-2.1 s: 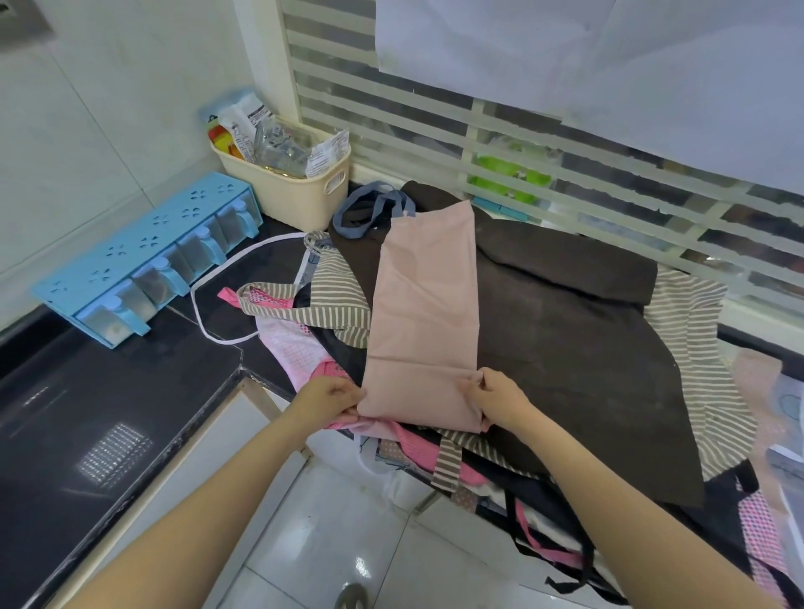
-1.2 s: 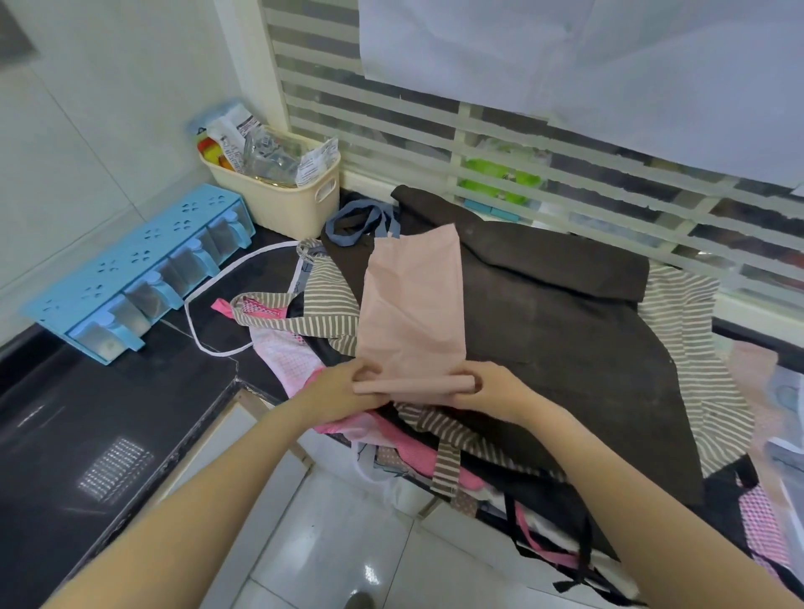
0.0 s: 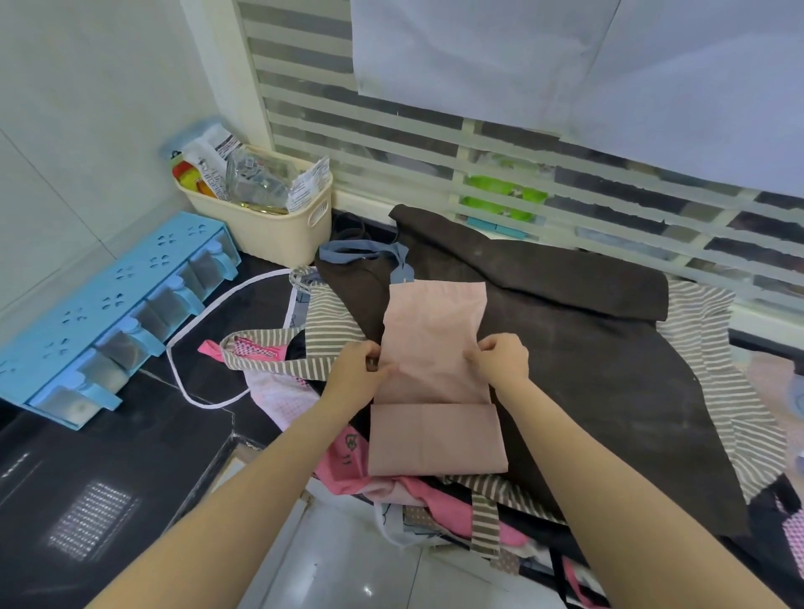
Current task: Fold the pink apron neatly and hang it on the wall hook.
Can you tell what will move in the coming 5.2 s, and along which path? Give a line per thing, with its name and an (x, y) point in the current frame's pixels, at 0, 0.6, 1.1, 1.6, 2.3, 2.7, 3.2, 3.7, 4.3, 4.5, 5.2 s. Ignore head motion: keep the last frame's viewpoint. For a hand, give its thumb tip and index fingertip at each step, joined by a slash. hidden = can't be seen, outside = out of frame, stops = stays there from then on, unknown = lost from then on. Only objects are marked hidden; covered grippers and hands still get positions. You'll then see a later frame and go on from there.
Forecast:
pink apron with blue strap: (435, 379) (441, 379) (440, 377) (438, 377) (440, 365) (438, 368) (444, 364) (452, 374) (459, 402) stops
left hand: (394, 363)/(388, 364) (406, 340)/(388, 344) (406, 345)/(402, 350) (395, 351)/(395, 334) (390, 391)/(405, 392) (404, 410)/(409, 396) (391, 384)/(372, 393) (403, 398)/(392, 411) (402, 374)/(404, 368) (403, 370)/(407, 365) (427, 376)/(419, 388)
right hand: (472, 351)/(476, 358) (416, 280)/(412, 276) (433, 272)/(431, 275) (427, 271)/(420, 279) (428, 438)/(426, 410) (463, 465)/(434, 414) (466, 375)/(479, 371) (472, 382)/(486, 357) (480, 395)/(479, 375) (510, 348)/(490, 323) (497, 329)/(499, 332)

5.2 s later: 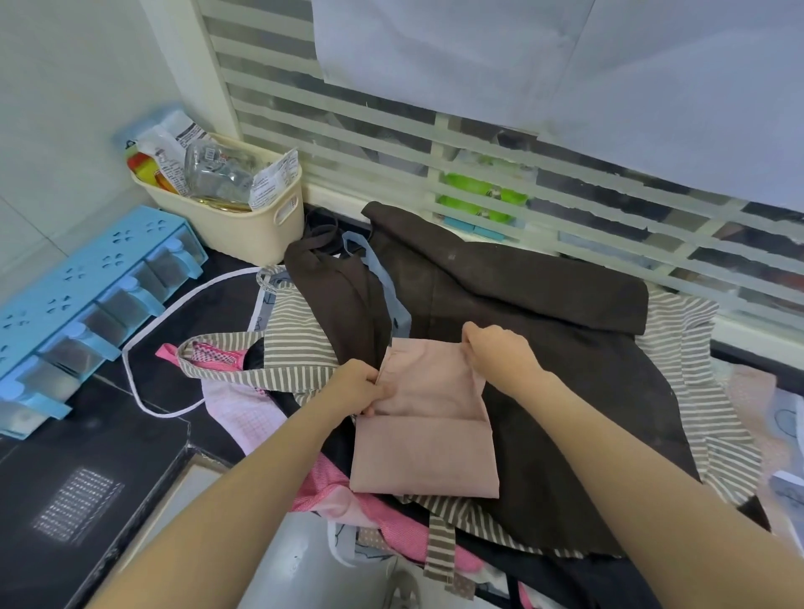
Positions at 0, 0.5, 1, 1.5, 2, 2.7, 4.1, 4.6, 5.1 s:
pink apron with blue strap: (426, 418) (423, 409) (433, 405) (426, 403) (437, 388) (432, 408) (438, 411) (443, 418) (443, 344)
left hand: (393, 387)/(384, 399) (379, 386)/(377, 395) (364, 369)/(377, 377) (373, 389)/(399, 393) (393, 383)/(390, 376) (396, 374)/(388, 351) (403, 391)/(402, 370) (423, 398)/(416, 370) (424, 323)/(419, 317)
right hand: (468, 339)/(470, 342) (460, 366)/(463, 365) (477, 394)/(486, 391) (455, 479)/(431, 411) (451, 379)/(473, 374) (455, 395)/(452, 380) (474, 263)/(482, 241) (517, 257)/(510, 234) (563, 326)/(568, 294)

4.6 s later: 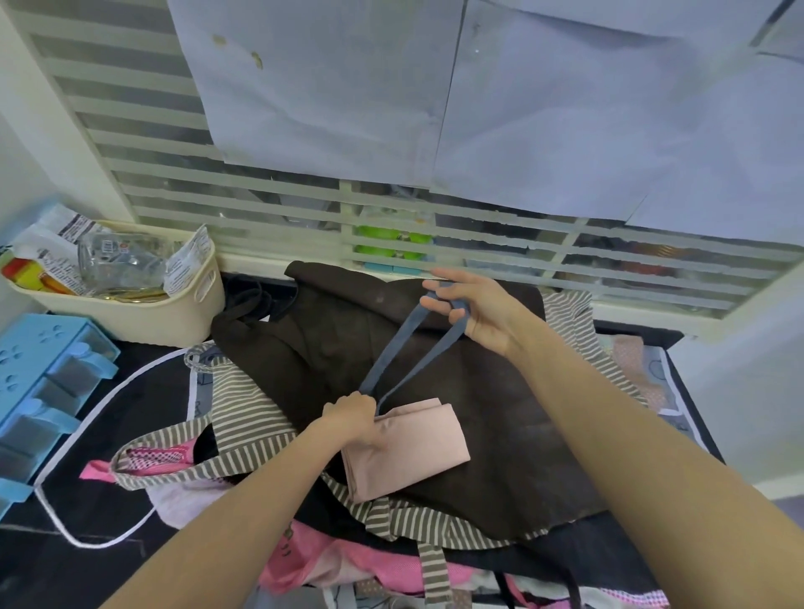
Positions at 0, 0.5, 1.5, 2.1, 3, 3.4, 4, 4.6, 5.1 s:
pink apron with blue strap: (407, 450) (392, 383) (408, 330) (394, 346) (422, 383) (424, 391) (453, 254) (427, 253) (407, 258)
left hand: (384, 435)/(371, 410) (370, 368)/(365, 365) (375, 335)/(392, 320) (360, 339)/(372, 330) (397, 359)/(414, 350) (388, 364)/(409, 366) (423, 280)/(440, 271) (400, 278)/(412, 264) (404, 282)/(412, 268)
right hand: (437, 296)/(426, 276) (486, 343)/(483, 314) (482, 278)/(465, 285) (428, 292)/(427, 294) (406, 291)/(408, 320) (427, 297)/(421, 309) (443, 268)/(432, 256) (478, 227)/(470, 229) (433, 248)/(426, 252)

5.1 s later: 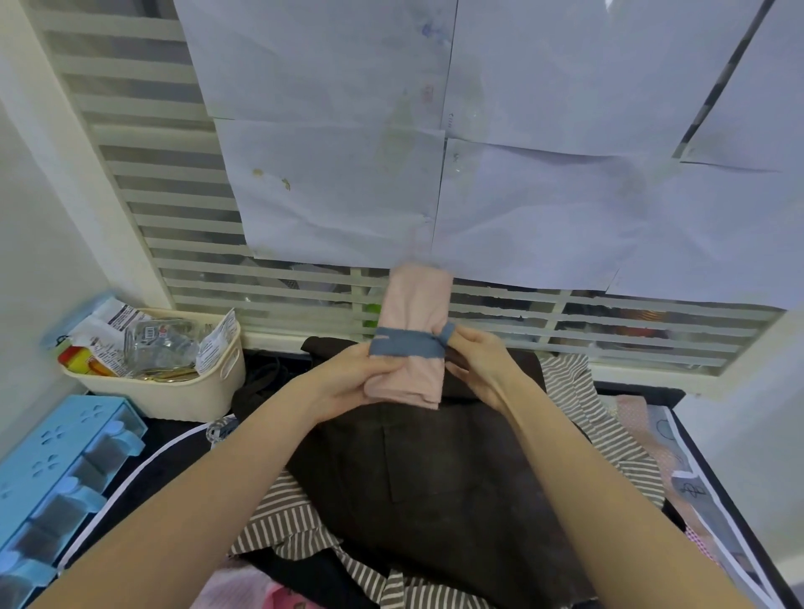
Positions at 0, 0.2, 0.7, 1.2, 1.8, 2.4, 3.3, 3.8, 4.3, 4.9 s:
pink apron with blue strap: (411, 335) (400, 358) (397, 358) (398, 382) (409, 384) (419, 360) (452, 306) (442, 259) (441, 305) (439, 293)
left hand: (409, 357)/(415, 344) (396, 339)/(398, 344) (394, 343)/(386, 329) (392, 372)/(392, 354) (398, 379)/(403, 361) (412, 362)/(402, 335) (423, 301)/(421, 285) (405, 221)/(401, 231) (396, 294)/(410, 284) (391, 273)/(404, 266)
right hand: (433, 326)/(427, 328) (424, 342)/(420, 346) (435, 333)/(434, 323) (435, 358)/(435, 352) (473, 308)/(456, 315) (466, 316)/(448, 319) (468, 240)/(465, 251) (510, 230)/(494, 231) (476, 216)/(461, 231) (392, 193)/(387, 223)

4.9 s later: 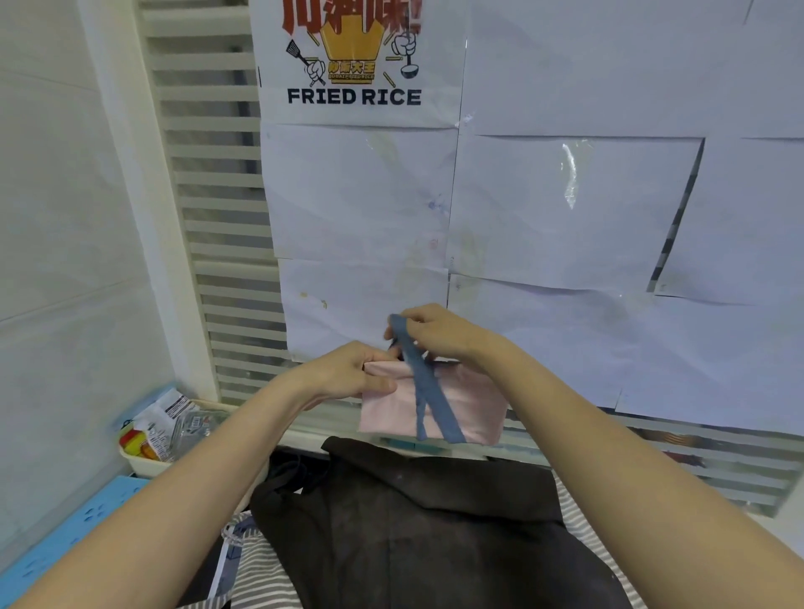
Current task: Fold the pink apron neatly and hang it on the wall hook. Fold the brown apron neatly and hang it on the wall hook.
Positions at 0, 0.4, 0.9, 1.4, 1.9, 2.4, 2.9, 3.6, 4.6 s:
pink apron with blue strap: (432, 402) (428, 408) (280, 349) outside outside outside outside outside hidden
dark brown apron: (433, 540) (433, 540) (433, 540) hidden hidden hidden hidden hidden (460, 576)
left hand: (393, 383)/(405, 377) (386, 393)/(393, 396) (233, 347)/(246, 346) outside outside outside outside outside outside
right hand: (395, 320)/(392, 342) (424, 306)/(406, 341) (249, 208)/(228, 197) outside outside outside outside outside outside

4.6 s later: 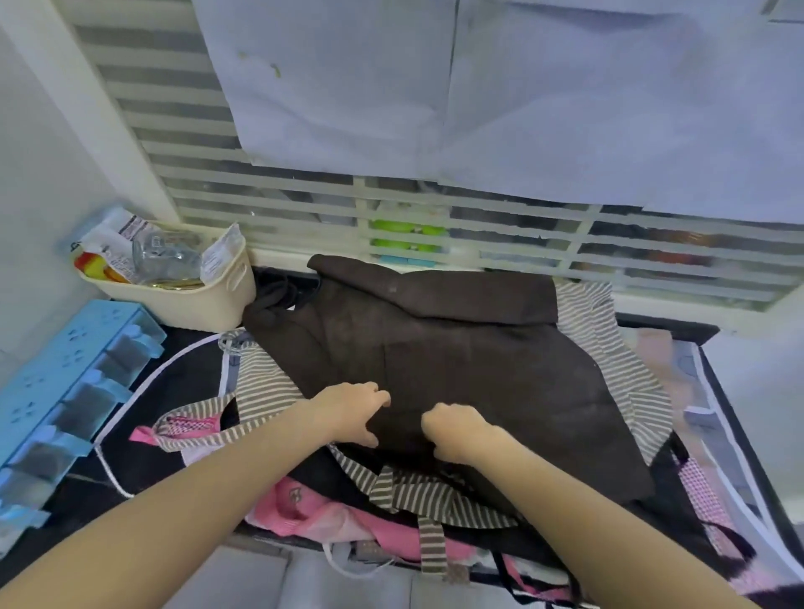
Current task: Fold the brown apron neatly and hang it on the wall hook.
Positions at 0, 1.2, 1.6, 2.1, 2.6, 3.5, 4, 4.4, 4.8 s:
dark brown apron: (452, 370) outside outside (539, 382) (558, 378) (568, 373) (579, 357) (564, 368) (571, 355)
left hand: (374, 441)/(385, 400) outside unknown
right hand: (437, 437)/(430, 425) outside unknown

